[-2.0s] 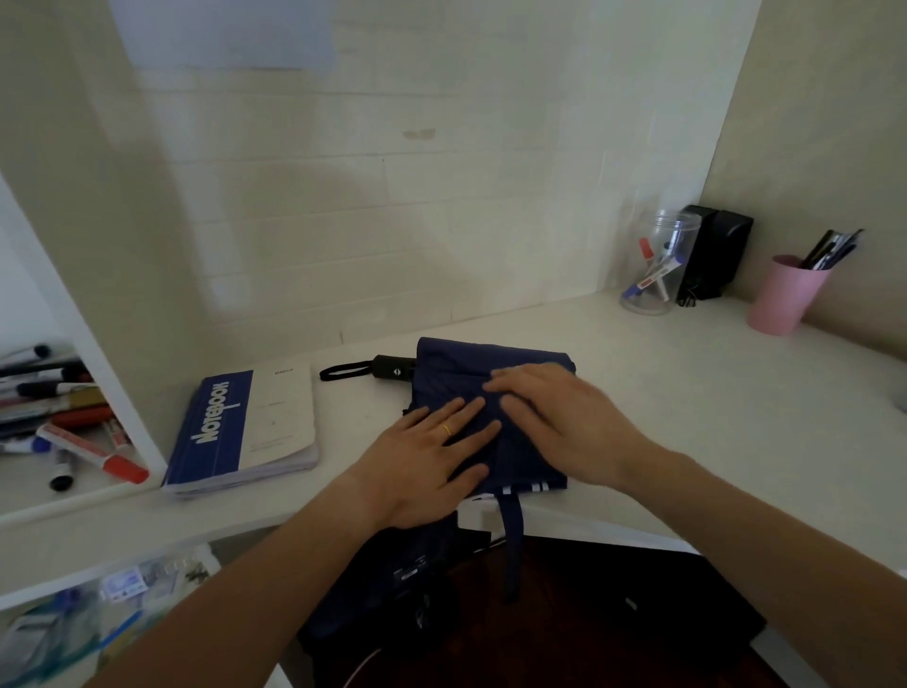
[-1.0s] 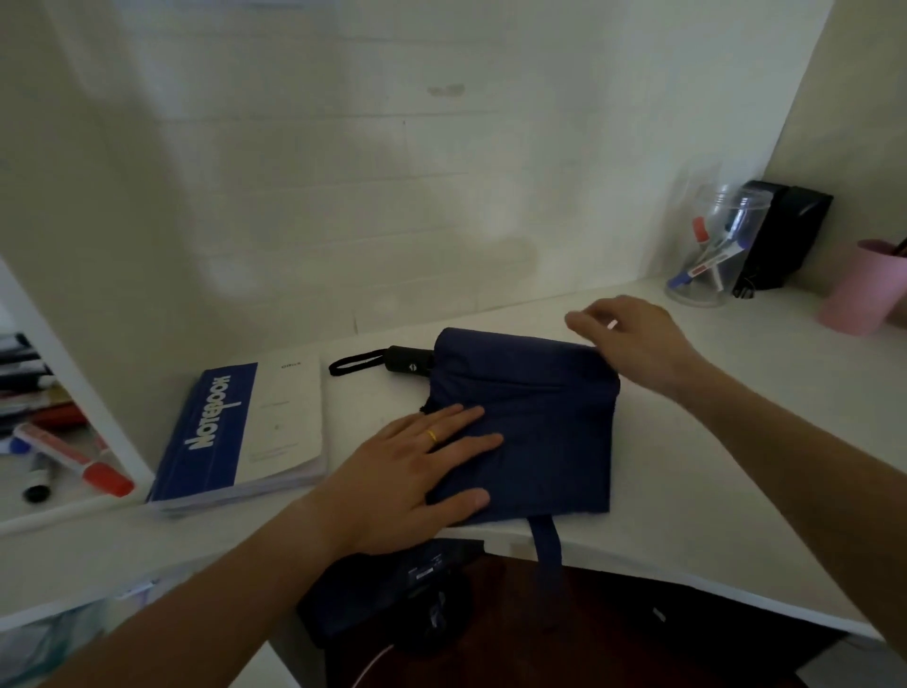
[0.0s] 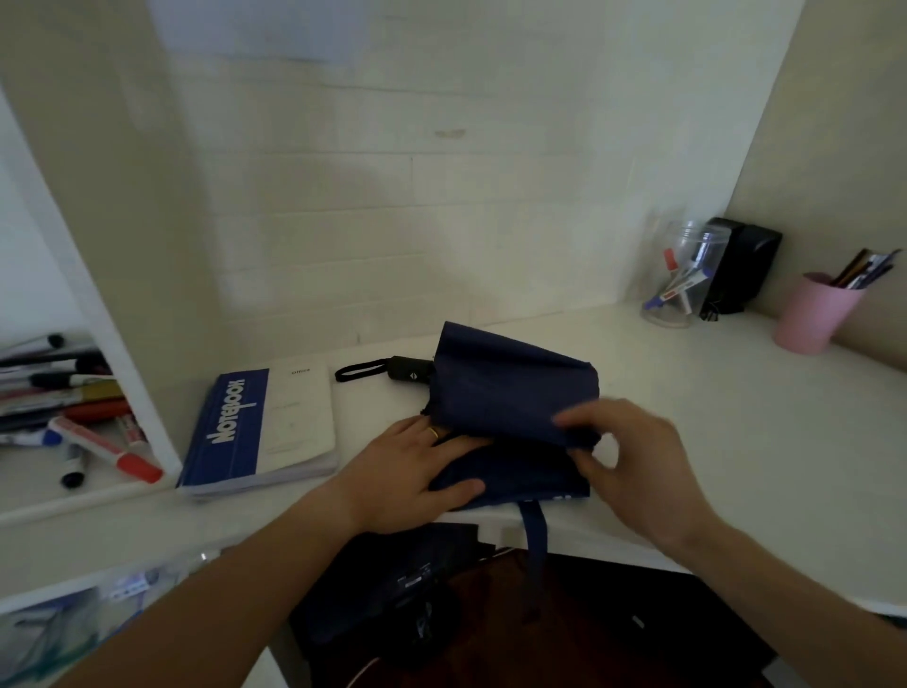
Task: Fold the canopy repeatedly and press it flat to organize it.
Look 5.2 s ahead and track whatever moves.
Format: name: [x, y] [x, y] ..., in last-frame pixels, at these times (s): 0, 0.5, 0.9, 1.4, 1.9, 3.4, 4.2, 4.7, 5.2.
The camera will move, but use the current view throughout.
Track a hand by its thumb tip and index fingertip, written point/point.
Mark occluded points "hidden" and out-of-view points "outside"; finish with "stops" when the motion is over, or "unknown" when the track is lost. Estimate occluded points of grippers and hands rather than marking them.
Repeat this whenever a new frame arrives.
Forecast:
navy blue folding umbrella: [507, 404] [516, 409] [512, 413] [519, 413] [514, 406] [522, 419] [526, 405] [522, 394] [521, 424]
left hand: [478, 480]/[494, 429] [485, 416]/[445, 393] [462, 453]/[459, 412] [506, 449]/[523, 403] [512, 466]/[528, 420] [502, 479]/[491, 426] [503, 450]/[489, 449] [509, 468]/[492, 415] [467, 393]/[429, 379]
right hand: [577, 458]/[556, 421] [571, 493]/[535, 480] [582, 483]/[563, 470] [575, 495]/[554, 493] [539, 443]/[525, 406] [562, 438]/[572, 431] [561, 316]/[567, 332] [558, 317]/[550, 286] [559, 393]/[560, 332]

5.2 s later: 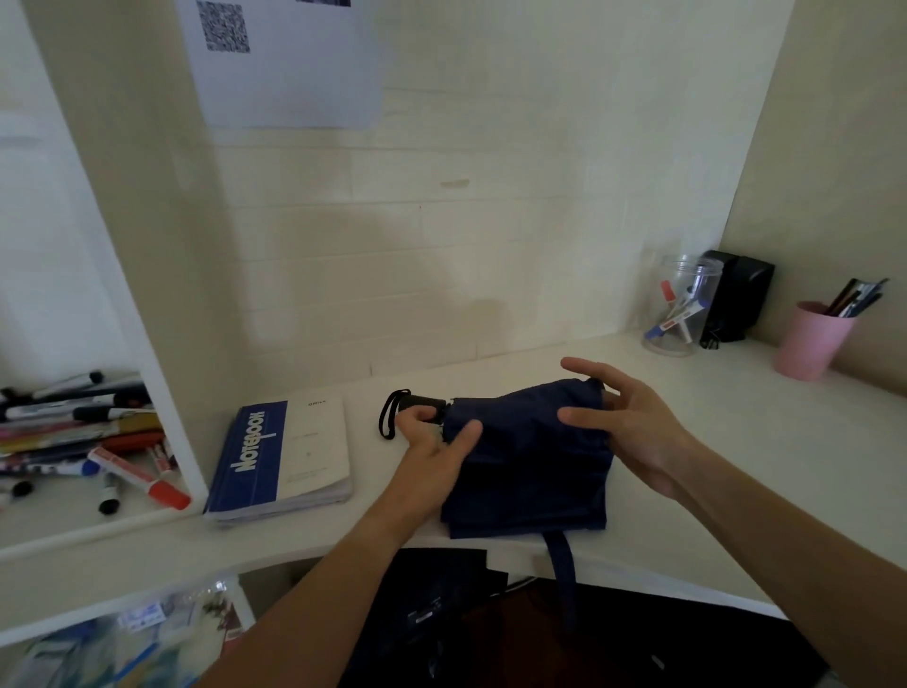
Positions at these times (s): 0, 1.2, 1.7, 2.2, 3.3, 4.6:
left hand: [473, 422]/[437, 409] [451, 421]/[468, 428] [458, 448]/[461, 437] [472, 437]/[479, 435] [534, 497]/[541, 443] [542, 513]/[558, 464]
right hand: [558, 421]/[558, 364] [596, 436]/[587, 427] [594, 442]/[574, 439] [579, 445]/[582, 442] [586, 509]/[584, 501] [565, 533]/[553, 480]

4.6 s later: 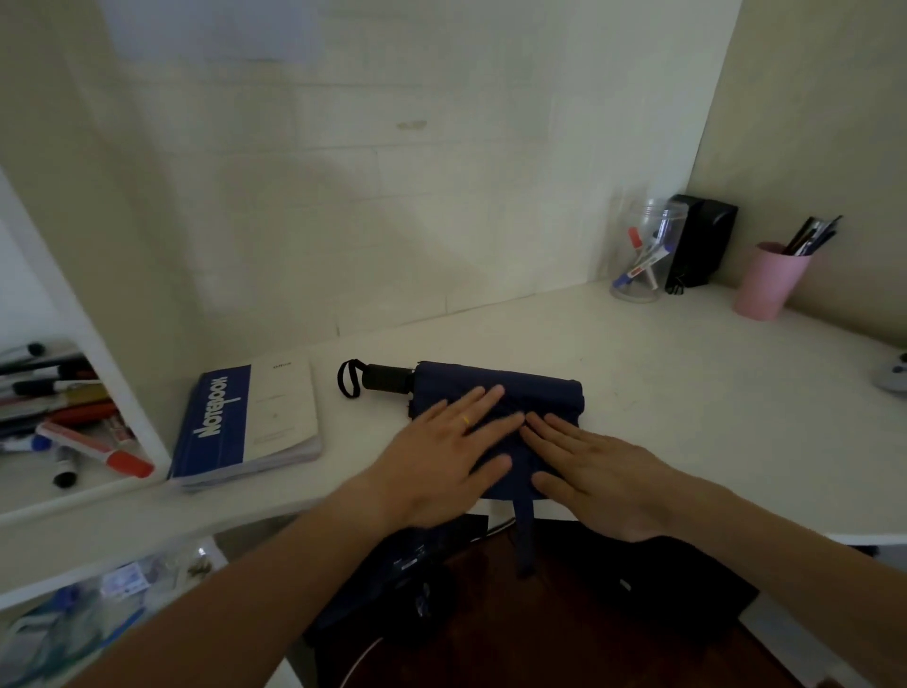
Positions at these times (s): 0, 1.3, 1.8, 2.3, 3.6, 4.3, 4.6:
navy blue folding umbrella: [499, 400] [505, 407] [499, 408] [506, 420] [527, 421] [546, 421] [563, 424]
left hand: [509, 457]/[524, 410] [521, 476]/[555, 444] [514, 482]/[549, 446] [522, 523]/[554, 475] [508, 431]/[511, 399] [543, 429]/[538, 396] [565, 437]/[560, 392]
right hand: [531, 473]/[520, 426] [535, 387]/[523, 378] [542, 408]/[525, 380] [545, 425]/[524, 400] [585, 430]/[574, 402] [618, 527]/[618, 491] [627, 543]/[600, 508]

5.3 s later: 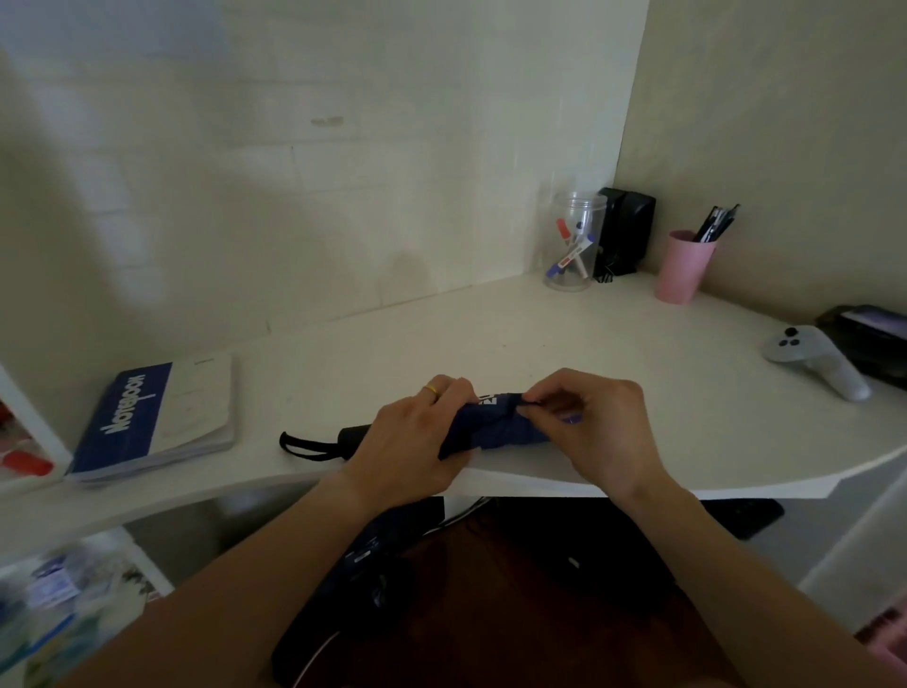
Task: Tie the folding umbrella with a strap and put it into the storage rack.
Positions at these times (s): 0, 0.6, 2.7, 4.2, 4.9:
navy blue folding umbrella: [482, 424] [479, 430] [426, 400] [500, 376] outside
left hand: [472, 448]/[468, 409] [482, 444]/[472, 414] [416, 225]/[376, 266] [582, 355]/[566, 365] outside
right hand: [528, 410]/[530, 402] [517, 405]/[507, 383] [420, 542]/[452, 423] [558, 467]/[551, 566] outside

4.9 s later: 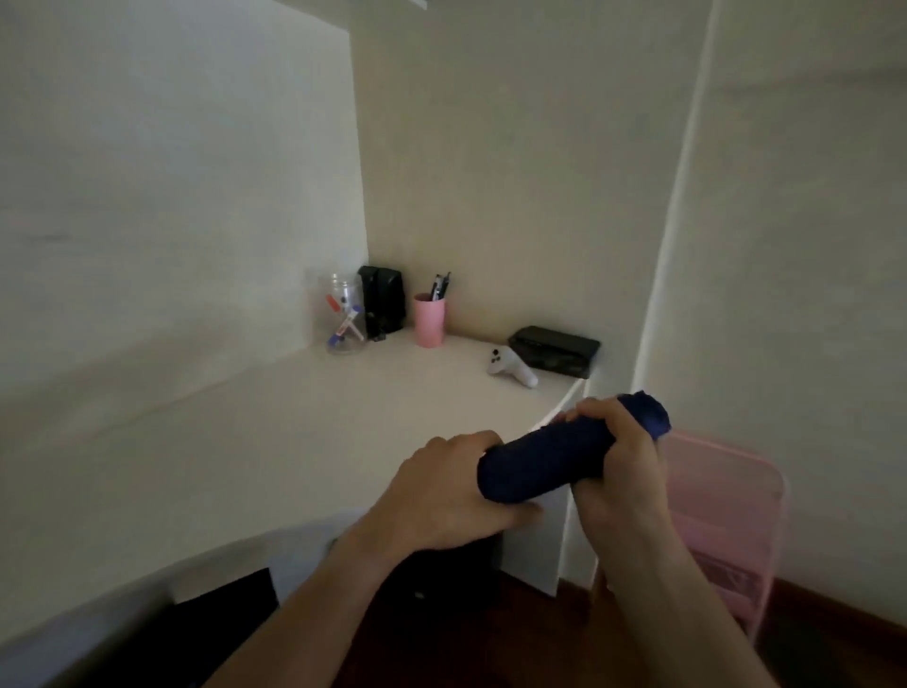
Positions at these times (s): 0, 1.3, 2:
navy blue folding umbrella: [564, 451] [714, 503] [697, 519]
left hand: [546, 513]/[514, 469] [672, 493]/[674, 489] [676, 515]/[675, 511]
right hand: [577, 414]/[584, 409] [747, 517]/[743, 507] [726, 536]/[723, 529]

